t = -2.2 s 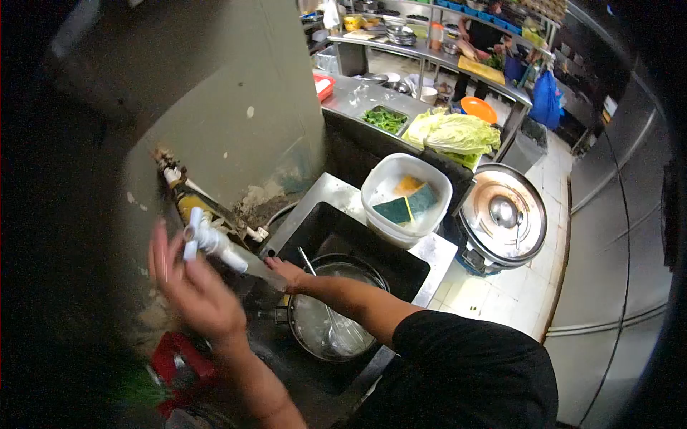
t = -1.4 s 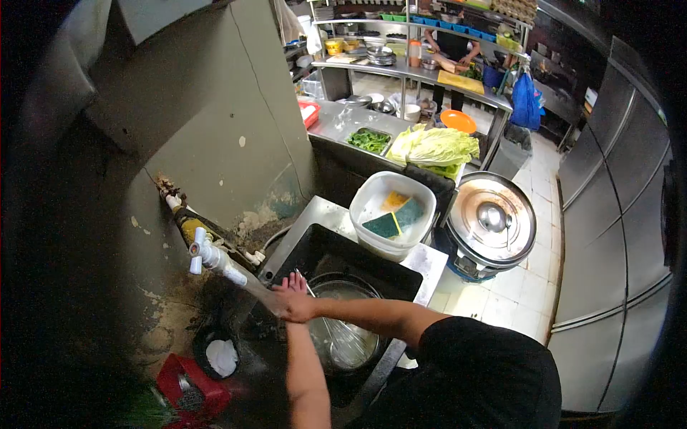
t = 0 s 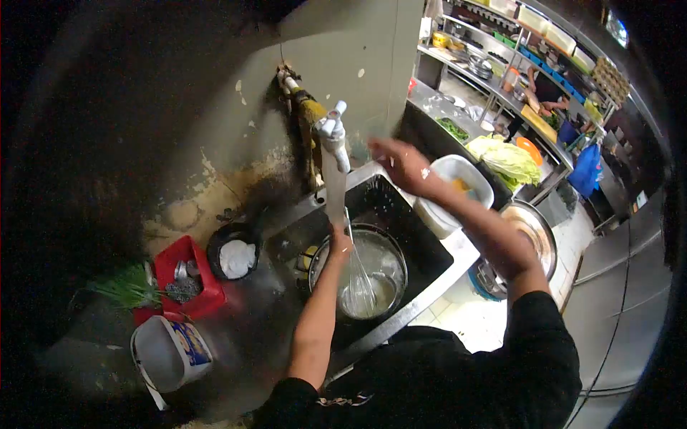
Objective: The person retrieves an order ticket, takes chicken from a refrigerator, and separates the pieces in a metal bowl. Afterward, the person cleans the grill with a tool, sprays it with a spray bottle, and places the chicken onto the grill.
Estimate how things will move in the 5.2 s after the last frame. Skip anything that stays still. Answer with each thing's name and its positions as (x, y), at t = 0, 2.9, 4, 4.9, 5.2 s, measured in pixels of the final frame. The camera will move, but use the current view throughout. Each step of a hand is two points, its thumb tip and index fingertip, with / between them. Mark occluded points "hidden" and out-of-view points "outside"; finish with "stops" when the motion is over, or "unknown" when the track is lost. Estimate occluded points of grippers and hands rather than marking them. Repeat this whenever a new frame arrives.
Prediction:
left hand: (343, 231)/(340, 215) (575, 267)/(574, 262) (528, 226)/(528, 225) (503, 152)/(501, 154) (498, 155)/(494, 159)
right hand: (381, 162)/(372, 146) (530, 354)/(529, 355) (576, 257)/(575, 259) (535, 130)/(533, 132) (513, 104)/(508, 105)

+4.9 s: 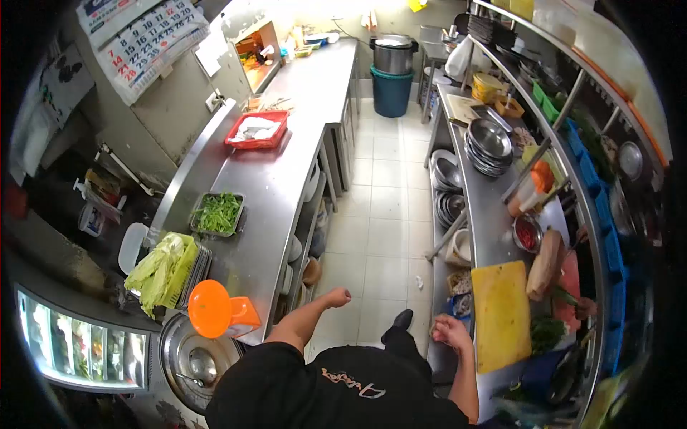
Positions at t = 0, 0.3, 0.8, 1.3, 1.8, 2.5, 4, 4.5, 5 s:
white paper order ticket: hidden (269, 50) (269, 50) (269, 50) (269, 50) (268, 48) (222, 34) (214, 33) hidden
left hand: (349, 301)/(349, 300) (333, 297)/(330, 295) (352, 204)/(349, 207) (335, 113)/(333, 112) (329, 104)/(328, 108) (327, 58)/(325, 63) (350, 80)/(348, 84) (389, 131)/(390, 137) (436, 169)/(438, 168)
right hand: (438, 325)/(435, 323) (419, 247)/(415, 242) (395, 165)/(393, 165) (411, 117)/(412, 119) (353, 69)/(350, 70) (283, 45)/(281, 45) (241, 18)/(238, 21) (228, 21)/(228, 26) (260, 103)/(255, 101)

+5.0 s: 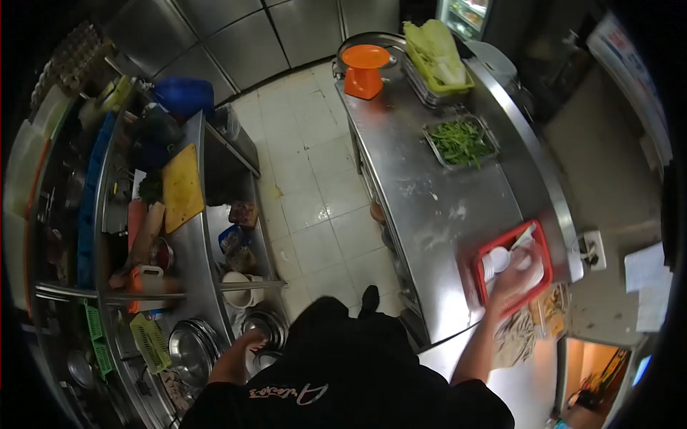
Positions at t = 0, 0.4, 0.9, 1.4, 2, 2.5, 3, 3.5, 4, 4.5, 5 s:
stainless steel refrigerator door: (306, 30) (306, 30) (306, 30) (306, 30) (306, 30) (305, 30) (280, 52) (252, 71) (242, 73) (255, 56) (265, 41)
left hand: (269, 338)/(268, 341) (263, 256)/(262, 260) (253, 137)/(254, 141) (238, 124)/(241, 128) (269, 66)/(269, 67) (303, 1)/(303, 3) (265, 21)/(264, 26) (231, 33)/(226, 34) (224, 36)/(221, 36) (244, 18)/(239, 19) (265, 10)/(263, 12)
right hand: (518, 251)/(527, 246) (283, 171)/(283, 168) (264, 77)/(268, 80) (281, 39)/(282, 42) (315, 8)/(316, 8) (335, 3)/(336, 3) (315, 13)/(319, 14) (314, 54)/(316, 54) (293, 40)/(293, 41) (285, 9)/(284, 8) (284, 15)/(282, 15)

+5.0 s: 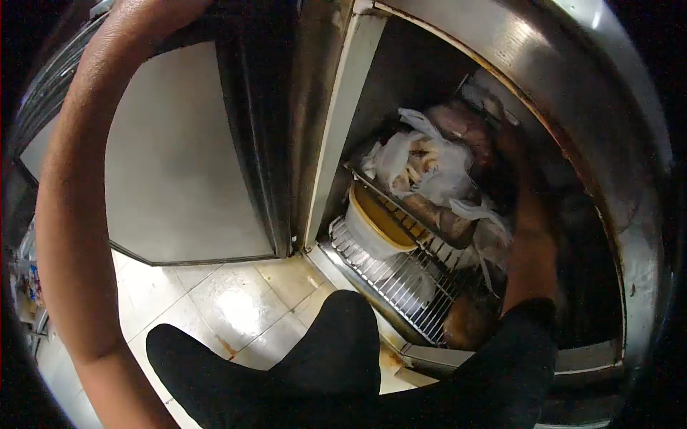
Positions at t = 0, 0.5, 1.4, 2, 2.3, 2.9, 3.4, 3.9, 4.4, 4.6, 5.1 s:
stainless steel refrigerator door: (172, 150) (176, 151) (81, 113) hidden hidden hidden hidden hidden hidden hidden hidden
right hand: (451, 130)/(452, 122) (500, 129)/(502, 124) (501, 147)/(493, 149) unknown

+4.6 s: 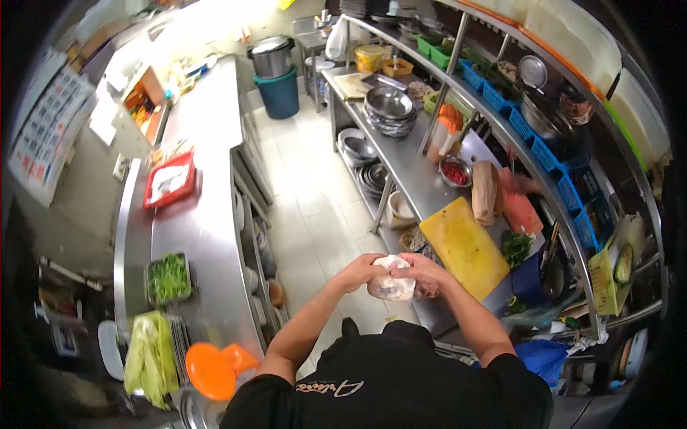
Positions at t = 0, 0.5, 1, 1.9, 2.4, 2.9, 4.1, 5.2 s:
clear plastic bag: (392, 279) (393, 169) (386, 99) (391, 94) (393, 99) (393, 93) (397, 93) (402, 83)
raw chicken pieces: (392, 282) (390, 184) (387, 115) (390, 108) (392, 114) (391, 107) (397, 107) (398, 108)
left hand: (386, 270)/(392, 265) (394, 153)/(395, 155) (389, 88)/(382, 88) (394, 89)/(395, 91) (396, 99)/(398, 96) (391, 88)/(393, 91) (394, 93)/(390, 96) (397, 79)/(400, 79)
right hand: (393, 273)/(388, 267) (400, 169)/(398, 165) (390, 92)/(391, 93) (402, 91)/(401, 93) (387, 99)/(400, 97) (393, 99)/(398, 104) (392, 98)/(398, 102) (410, 82)/(414, 87)

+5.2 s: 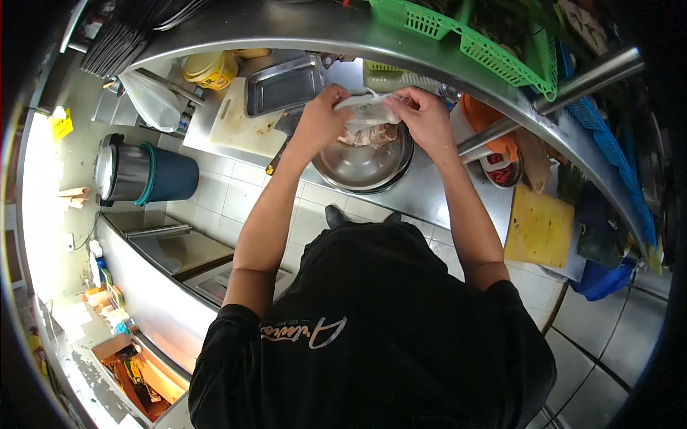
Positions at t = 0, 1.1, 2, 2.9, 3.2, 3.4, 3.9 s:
clear plastic bag: (367, 109) (163, 144) hidden hidden hidden hidden hidden
raw chicken pieces: (367, 134) (367, 134) (367, 134) (418, 149) (467, 211) (473, 203) (467, 201)
round metal bowl: (362, 147) (362, 147) (367, 144) (409, 171) (457, 222) (463, 210) (456, 206)
stack of metal bowls: (364, 159) (364, 159) (364, 159) (359, 145) (366, 147) stops
left hand: (348, 108)/(348, 97) (165, 149)/(165, 148) (317, 127)/(313, 120) (335, 123)/(328, 115) (338, 125)/(339, 123) (339, 120)/(340, 111) (332, 133)/(334, 115)
right hand: (387, 103)/(395, 101) (385, 134)/(396, 123) (407, 153)/(417, 153) (447, 208)/(455, 200) (478, 254)/(481, 251) (474, 242)/(473, 245) (400, 170)/(416, 164)

